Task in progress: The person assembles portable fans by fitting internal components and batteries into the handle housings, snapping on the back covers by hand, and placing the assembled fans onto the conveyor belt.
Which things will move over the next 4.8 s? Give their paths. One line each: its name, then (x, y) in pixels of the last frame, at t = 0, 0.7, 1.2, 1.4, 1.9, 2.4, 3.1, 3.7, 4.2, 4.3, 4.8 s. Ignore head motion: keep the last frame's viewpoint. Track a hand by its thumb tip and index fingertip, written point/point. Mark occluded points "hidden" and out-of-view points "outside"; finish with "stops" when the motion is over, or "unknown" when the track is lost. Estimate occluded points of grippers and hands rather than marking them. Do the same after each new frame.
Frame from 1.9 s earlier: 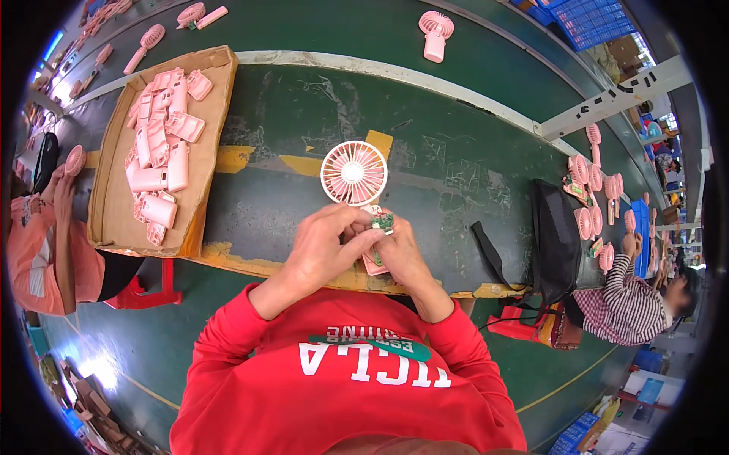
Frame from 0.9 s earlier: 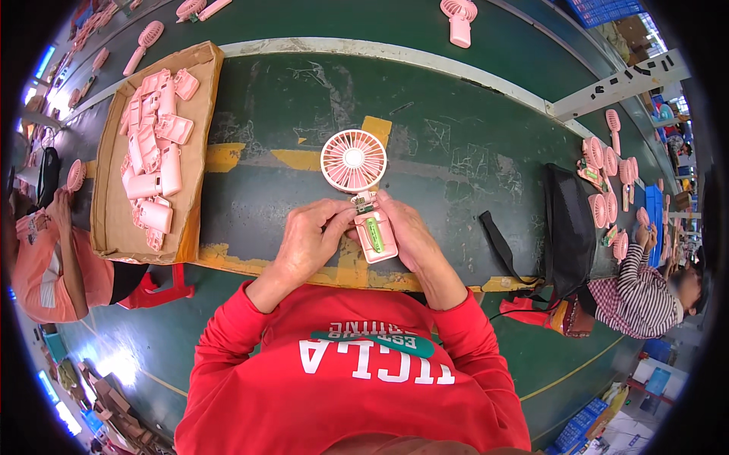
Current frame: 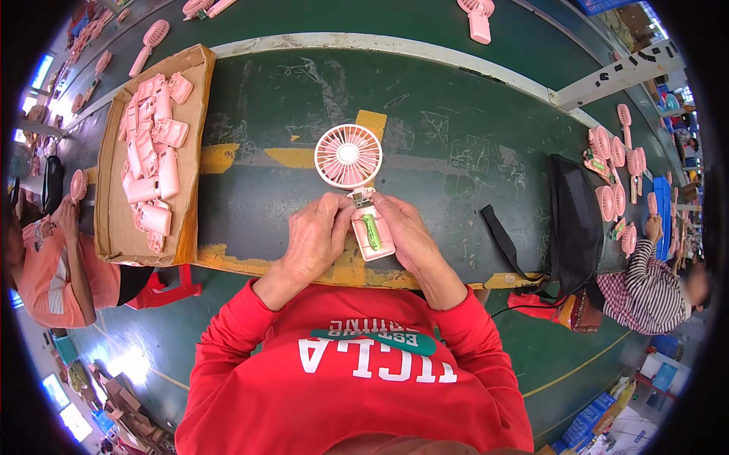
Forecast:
pink handheld fan: (358, 187) (355, 189) (356, 189) (356, 189) (362, 186) (367, 187) (374, 182) (373, 180) (367, 177) (366, 176) (365, 184)
pink plastic handle cover: (170, 132) (170, 132) (170, 132) (170, 132) (170, 132) (170, 132) (170, 132) (201, 114) (292, 194) (293, 196) (348, 222)
left hand: (347, 208)/(341, 208) (347, 224)/(362, 200) (352, 233)/(364, 209) (353, 230)/(366, 208) (344, 220)/(349, 190) (356, 223)/(356, 215) (227, 152)/(228, 135) (211, 129)/(195, 99) (295, 220)/(278, 191) (296, 220)/(279, 195) (352, 247)/(325, 204)
right hand: (376, 195)/(358, 199) (370, 212)/(356, 205) (364, 222)/(356, 201) (368, 218)/(355, 201) (369, 193)/(353, 199) (373, 196)/(360, 200) (382, 189)/(368, 194) (381, 186)/(367, 193) (374, 187)/(359, 186) (373, 185)/(356, 184) (377, 201)/(362, 191)

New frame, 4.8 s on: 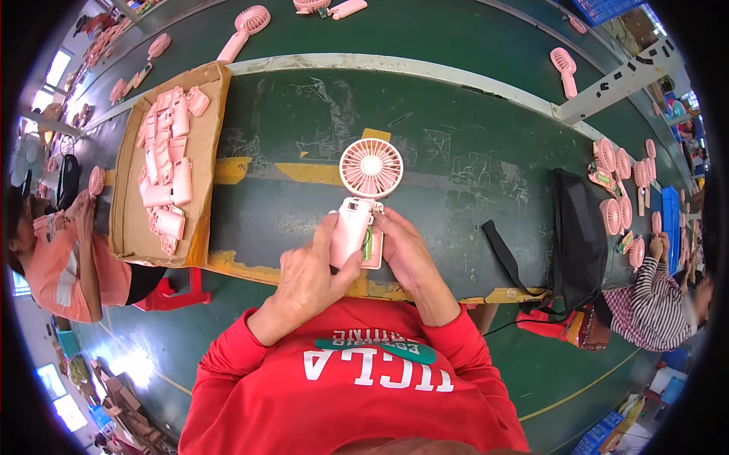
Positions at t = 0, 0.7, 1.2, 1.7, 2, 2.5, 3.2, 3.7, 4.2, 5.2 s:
pink handheld fan: (369, 198) (376, 190) (372, 188) (368, 190) (366, 191) (361, 197) (380, 205) (329, 76) outside outside
pink handheld fan: (327, 7) (327, 7) (327, 7) (327, 7) (327, 7) (327, 7) (327, 7) (327, 7) (327, 7) (418, 159)
pink plastic handle cover: (350, 232) (365, 231) (364, 229) (363, 230) (363, 231) (358, 234) (360, 242) (303, 94) (285, 12) (285, 12)
left hand: (354, 257)/(330, 216) (367, 259)/(342, 218) (367, 259)/(342, 215) (366, 261)/(344, 215) (366, 263)/(344, 222) (366, 263)/(346, 222) (376, 255)/(372, 251) (307, 106)/(296, 104) (287, 56)/(268, 41) (346, 109)/(340, 100)
right hand: (380, 214)/(366, 205) (375, 233)/(357, 204) (374, 233)/(357, 205) (372, 236)/(356, 207) (370, 241)/(357, 207) (362, 225)/(357, 208) (379, 227)/(373, 205) (409, 189)/(399, 181) (454, 61)/(453, 46) (431, 144)/(422, 154)

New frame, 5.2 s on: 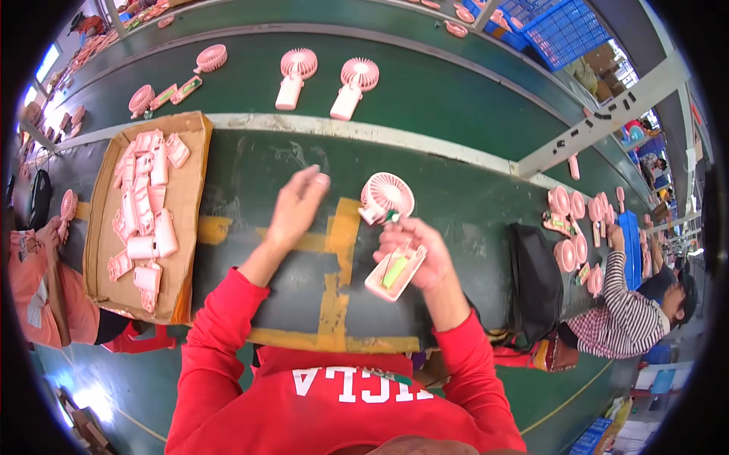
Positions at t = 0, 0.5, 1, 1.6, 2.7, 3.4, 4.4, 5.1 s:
pink handheld fan: (391, 231) (360, 303) (355, 315) (359, 310) (360, 281) stops
left hand: (323, 179)/(316, 167) (353, 271)/(338, 226) (334, 274)/(339, 244) (352, 273)/(340, 244) (344, 291)/(343, 283) (345, 290)/(341, 289) (342, 303)/(358, 283) (342, 306)/(359, 288)
right hand: (402, 216)/(394, 226) (386, 300)/(366, 303) (364, 302)/(357, 312) (353, 316)/(348, 303) (376, 278)/(355, 285) (374, 279)/(354, 283) (369, 288)/(353, 284) (359, 299)/(349, 285)

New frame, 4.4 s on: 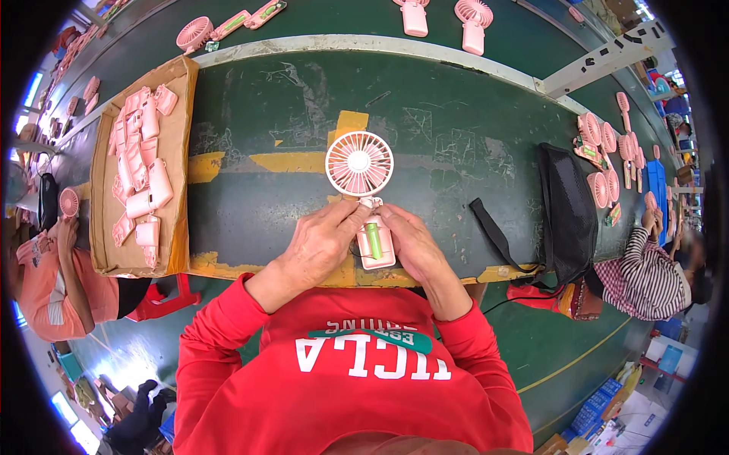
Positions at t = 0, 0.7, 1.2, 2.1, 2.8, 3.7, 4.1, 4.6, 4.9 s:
left hand: (350, 230)/(366, 204) (350, 233)/(368, 210) (349, 225)/(366, 207) (358, 233)/(372, 216) (358, 223)/(368, 206) (347, 229)/(352, 215) (355, 227)/(357, 217) (361, 225)/(369, 215) (364, 227)/(364, 213)
right hand: (381, 210)/(364, 207) (369, 224)/(359, 208) (368, 224)/(357, 212) (382, 215)/(365, 206) (380, 214)/(363, 209) (383, 197)/(363, 201) (378, 200)/(361, 204) stops

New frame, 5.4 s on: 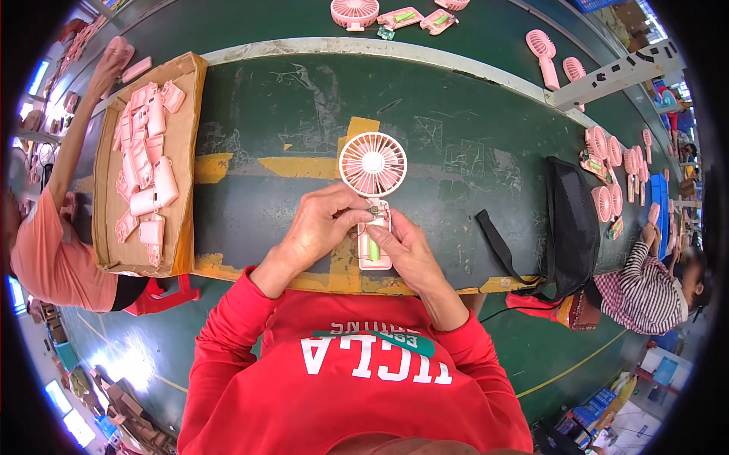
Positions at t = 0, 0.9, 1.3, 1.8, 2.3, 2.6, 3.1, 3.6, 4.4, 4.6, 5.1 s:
pink handheld fan: (374, 196) (371, 197) (370, 200) (367, 201) (374, 200) (360, 198) (359, 211) (371, 206) (392, 197) (395, 195) (384, 195)
pink plastic handle cover: (165, 182) (165, 182) (165, 182) (165, 182) (165, 182) (165, 182) (155, 183) (143, 184) (366, 232) stops
left hand: (365, 218)/(364, 210) (366, 216)/(365, 208) (368, 214)/(369, 207) (373, 231)/(367, 224) (380, 231)/(373, 215) (379, 247)/(380, 239) (182, 166)/(177, 171) (156, 182)/(139, 172) (363, 249)/(348, 211) stops
right hand: (372, 228)/(365, 212) (382, 219)/(374, 212) (384, 207)/(371, 208) (384, 204)/(371, 208) (386, 207)/(372, 208) (382, 205)/(371, 204) (394, 201)/(377, 205) unknown

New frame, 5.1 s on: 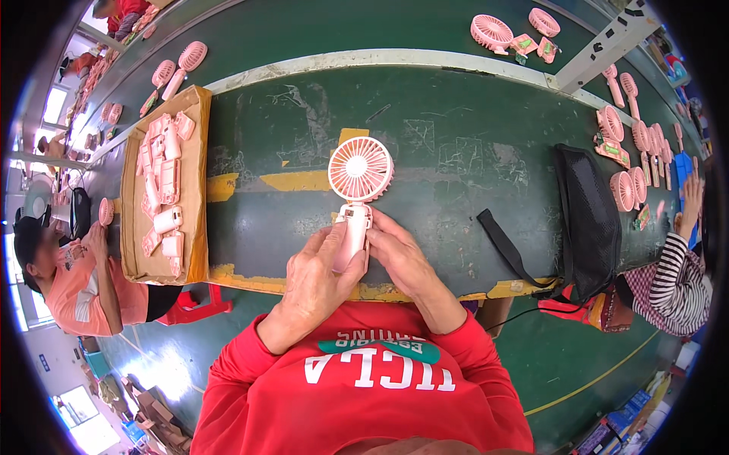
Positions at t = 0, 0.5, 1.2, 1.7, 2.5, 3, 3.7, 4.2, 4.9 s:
pink handheld fan: (358, 200) (353, 202) (375, 215) (374, 206) outside outside stops
pink handheld fan: (158, 84) (158, 84) (158, 84) (158, 84) (158, 84) (196, 61) (234, 3) (286, 162) (284, 187)
pink plastic handle cover: (352, 237) (349, 239) (359, 255) (360, 247) (281, 1) (288, 4) stops
left hand: (359, 254)/(341, 224) (361, 260)/(345, 228) (379, 265)/(367, 251) (378, 255)/(374, 257) (324, 29)/(309, 16) (210, 67)/(196, 62) (246, 4)/(253, 2) (301, 165)/(312, 159) (327, 170)/(289, 128)
right hand: (370, 228)/(357, 207) (359, 235)/(353, 206) (379, 243)/(373, 214) (377, 228)/(370, 210) (373, 156)/(367, 153) (370, 168)/(365, 164) (376, 157)/(371, 151) (331, 218)/(332, 192) (341, 226)/(365, 211)

